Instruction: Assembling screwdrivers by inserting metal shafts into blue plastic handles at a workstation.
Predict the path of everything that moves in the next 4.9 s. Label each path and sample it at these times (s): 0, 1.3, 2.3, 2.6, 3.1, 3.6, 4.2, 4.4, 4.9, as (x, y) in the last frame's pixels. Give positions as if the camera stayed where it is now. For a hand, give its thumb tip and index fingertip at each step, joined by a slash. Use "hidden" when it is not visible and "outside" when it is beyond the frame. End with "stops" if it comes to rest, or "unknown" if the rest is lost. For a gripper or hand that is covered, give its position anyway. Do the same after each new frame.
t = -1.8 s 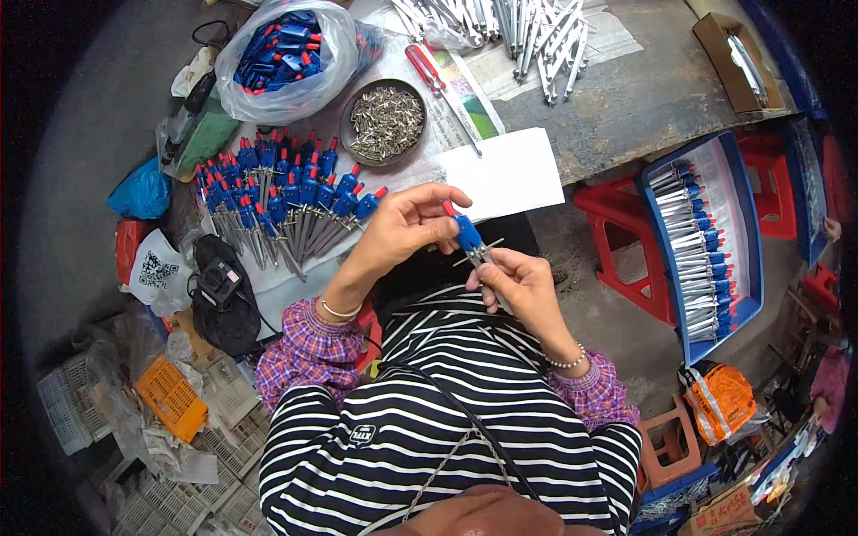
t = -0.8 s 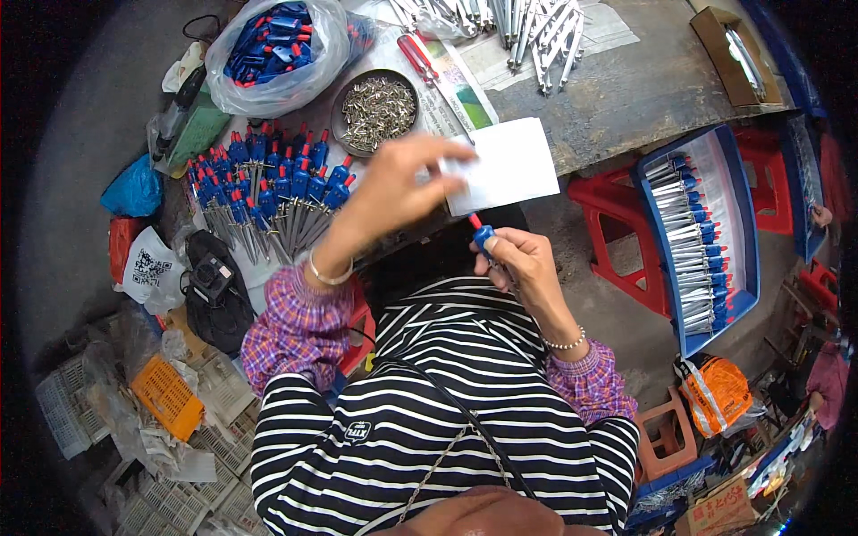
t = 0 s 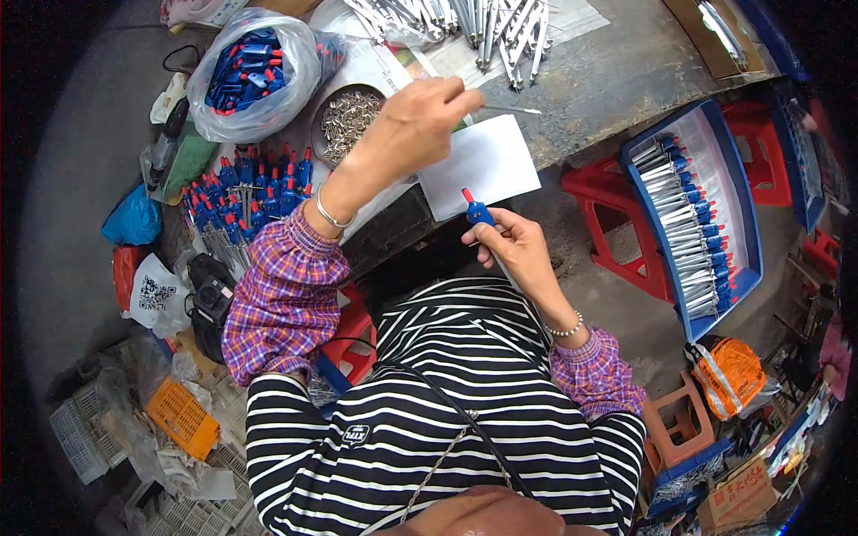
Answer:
metal drawing compass with blue head and red tip: (488, 232) (475, 226) (477, 232) (468, 238) (446, 240) (399, 251) (279, 232) (255, 211) (227, 190)
red-handled screwdriver: (475, 106) (387, 243) (449, 119) (433, 82) (439, 73) stops
left hand: (442, 116)/(472, 105) (442, 217)/(449, 213) (419, 106)/(442, 99) (407, 83)/(433, 70) (419, 235)/(434, 215) (380, 237)/(388, 221) (292, 219)/(297, 190) (267, 207)/(263, 182) (239, 178)/(228, 165)
right hand: (479, 227)/(470, 221) (464, 216)/(460, 224) (471, 216)/(463, 229) (462, 224)/(453, 236) (438, 244)/(442, 195) (420, 269)/(442, 198) (429, 294)/(418, 271) (440, 287)/(429, 268) (446, 283)/(436, 266)

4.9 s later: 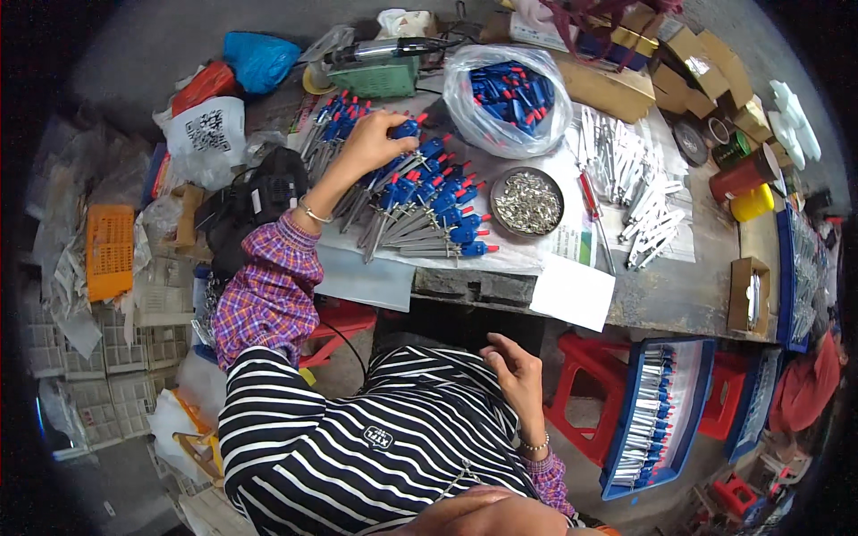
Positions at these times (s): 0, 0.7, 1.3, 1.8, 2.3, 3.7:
left hand: (410, 142)/(407, 123) (397, 145)/(392, 122) (432, 118)/(438, 112) (440, 153)/(451, 141) (443, 157)/(454, 143) (449, 160)/(457, 149)
right hand: (492, 353)/(491, 336) (488, 355)/(487, 338) (522, 349)/(526, 332) (534, 347)/(537, 330) (636, 321)/(644, 308) (636, 245)/(656, 238)

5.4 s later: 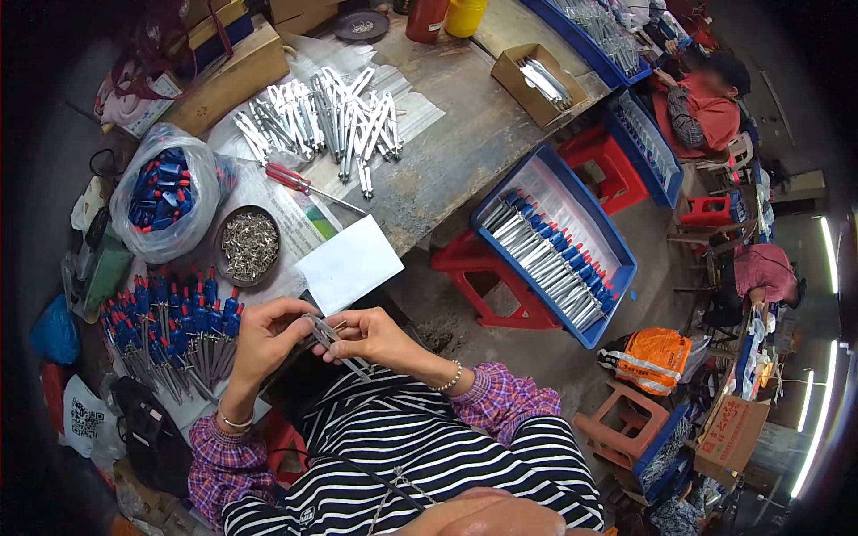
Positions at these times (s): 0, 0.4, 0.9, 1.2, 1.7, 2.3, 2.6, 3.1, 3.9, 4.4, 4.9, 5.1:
bare metal compass legs: (338, 347) (334, 335) (337, 333) (335, 327) (333, 323) (335, 323) (331, 319) (333, 323) (334, 321) (334, 315) (346, 314) (347, 316)
left hand: (309, 324)/(314, 313) (307, 308)/(311, 301) (326, 329)/(326, 314) (327, 323)/(324, 308) (333, 325)/(330, 315) (334, 321)/(333, 311) (330, 318)/(327, 308) (331, 320)/(328, 312) (328, 310)/(326, 317) (331, 316)/(328, 308) (341, 315)/(340, 303) (342, 316)/(341, 308)
right hand: (332, 352)/(316, 332) (341, 350)/(327, 330) (343, 351)/(329, 332) (343, 353)/(331, 332) (343, 352)/(332, 334) (345, 349)/(334, 333) (343, 353)/(334, 333) (341, 356)/(336, 342) (343, 355)/(336, 341) (350, 345)/(339, 333) (356, 335)/(343, 325) (357, 337)/(344, 327)

